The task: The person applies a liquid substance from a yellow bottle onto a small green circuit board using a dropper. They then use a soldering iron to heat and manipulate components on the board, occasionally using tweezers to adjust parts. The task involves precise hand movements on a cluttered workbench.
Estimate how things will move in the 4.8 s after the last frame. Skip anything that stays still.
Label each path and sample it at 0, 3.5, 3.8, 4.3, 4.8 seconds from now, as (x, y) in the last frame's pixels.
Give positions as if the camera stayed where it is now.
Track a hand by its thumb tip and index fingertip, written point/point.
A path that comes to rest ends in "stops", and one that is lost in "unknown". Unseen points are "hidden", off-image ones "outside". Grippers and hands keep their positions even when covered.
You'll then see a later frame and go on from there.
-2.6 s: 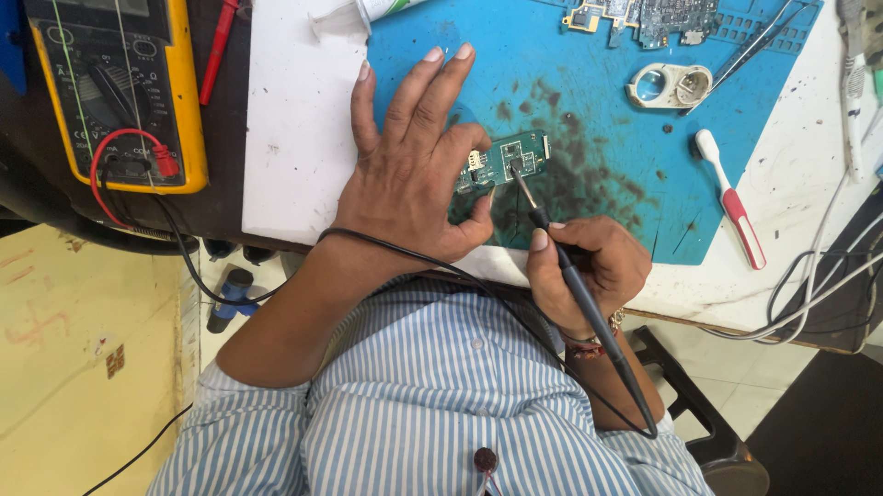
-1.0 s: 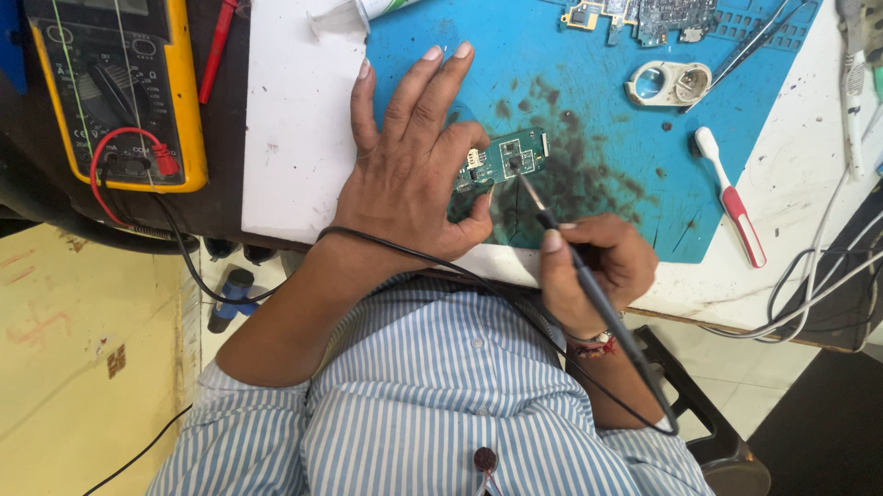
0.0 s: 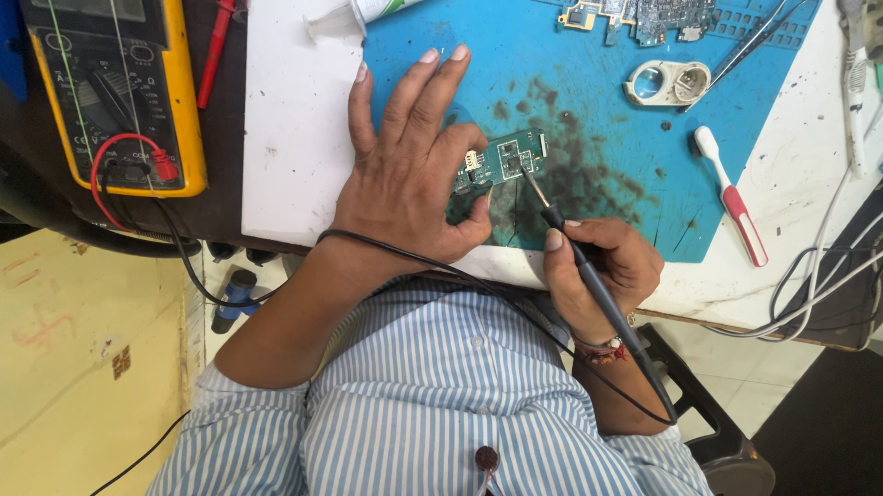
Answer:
curved metal tweezers: (740, 52) hidden (620, 86) (614, 91) (612, 89)
plastic flux syringe with green label: (367, 10) (445, 8) (490, 27) (510, 54) (513, 57)
left hand: (483, 198)/(470, 152) (442, 28)/(436, 0) (492, 53)/(494, 18) (496, 65)/(510, 34) (492, 67)/(512, 39)
right hand: (558, 231)/(574, 226) (753, 20)/(755, 37) (606, 91)/(627, 73) (610, 99)/(632, 79) (616, 100)/(632, 89)

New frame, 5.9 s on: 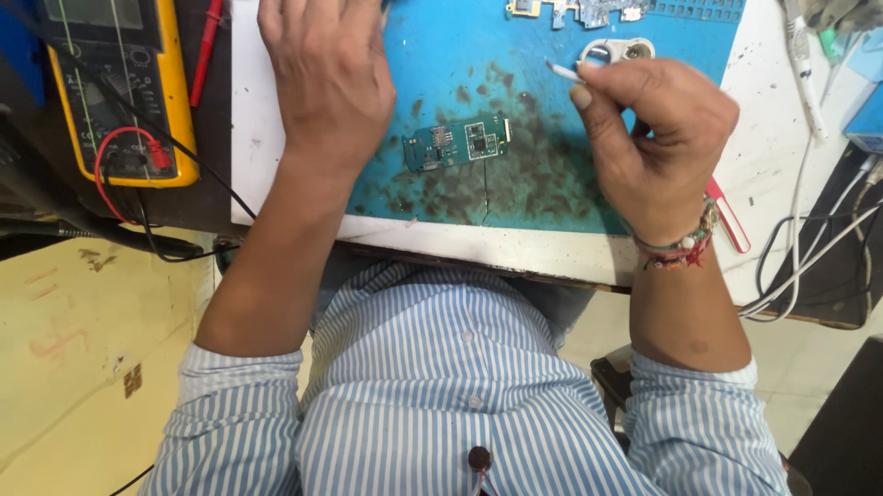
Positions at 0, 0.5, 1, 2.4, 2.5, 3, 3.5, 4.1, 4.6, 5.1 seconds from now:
curved metal tweezers: (574, 76) (547, 154) (530, 167) (522, 158) (520, 158) (520, 157) (551, 173) (527, 171) stops
plastic flux syringe with green label: (402, 51) (336, 44) stops
left hand: (375, 22)/outside (479, 176)/(467, 119) (474, 178)/(470, 128) stops
right hand: (581, 86)/(590, 74) (558, 163)/(556, 154) (546, 181)/(535, 163) (539, 184)/(522, 158) (537, 181)/(520, 157) (534, 179)/(523, 161) (533, 185)/(546, 160) (523, 179)/(527, 165) stops

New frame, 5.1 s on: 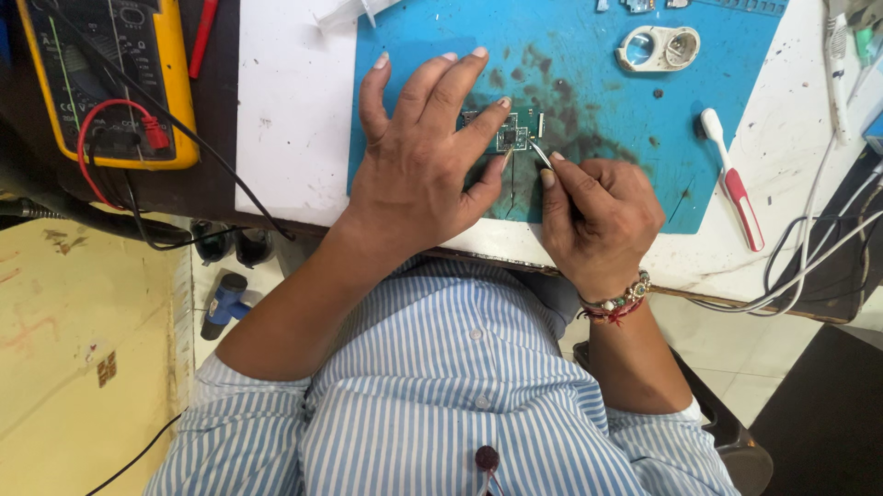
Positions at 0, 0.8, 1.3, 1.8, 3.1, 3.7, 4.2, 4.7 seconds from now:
small green circuit board: (499, 130) (504, 136) (513, 143) (513, 143) (482, 115) (484, 118) (487, 120) (496, 124)
soldering iron: hidden hidden hidden hidden (609, 238) (582, 236) stops
curved metal tweezers: (545, 158) (613, 139) stops
left hand: (497, 162)/(494, 111) (476, 119)/(515, 92) (123, 58)/outside unknown
right hand: (549, 173)/(556, 158) (685, 411)/(620, 389) outside outside/(529, 434) (573, 214)/(577, 192) (542, 216)/(551, 201) stops

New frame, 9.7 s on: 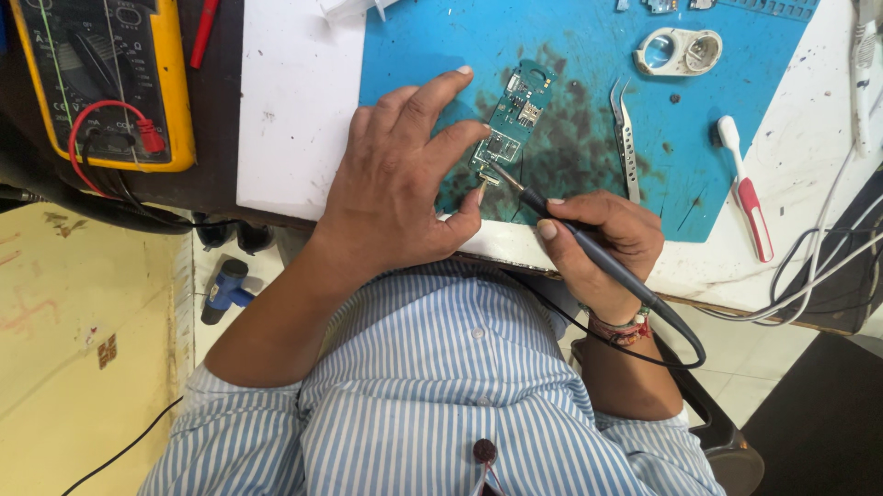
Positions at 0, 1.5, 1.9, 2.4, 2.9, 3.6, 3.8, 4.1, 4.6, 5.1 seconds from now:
small green circuit board: (512, 124) (513, 123) (513, 124) (509, 121) (518, 142) stops
soldering iron: (586, 244) (590, 244) (590, 243) (612, 241) (594, 242) stops
left hand: (471, 195)/(475, 134) (472, 195)/(476, 134) (472, 195)/(476, 134) (490, 185)/(476, 122) stops
right hand: (546, 221)/(556, 203) (551, 221)/(559, 205) (551, 219)/(559, 203) (583, 210)/(592, 192) (556, 212)/(567, 199) stops

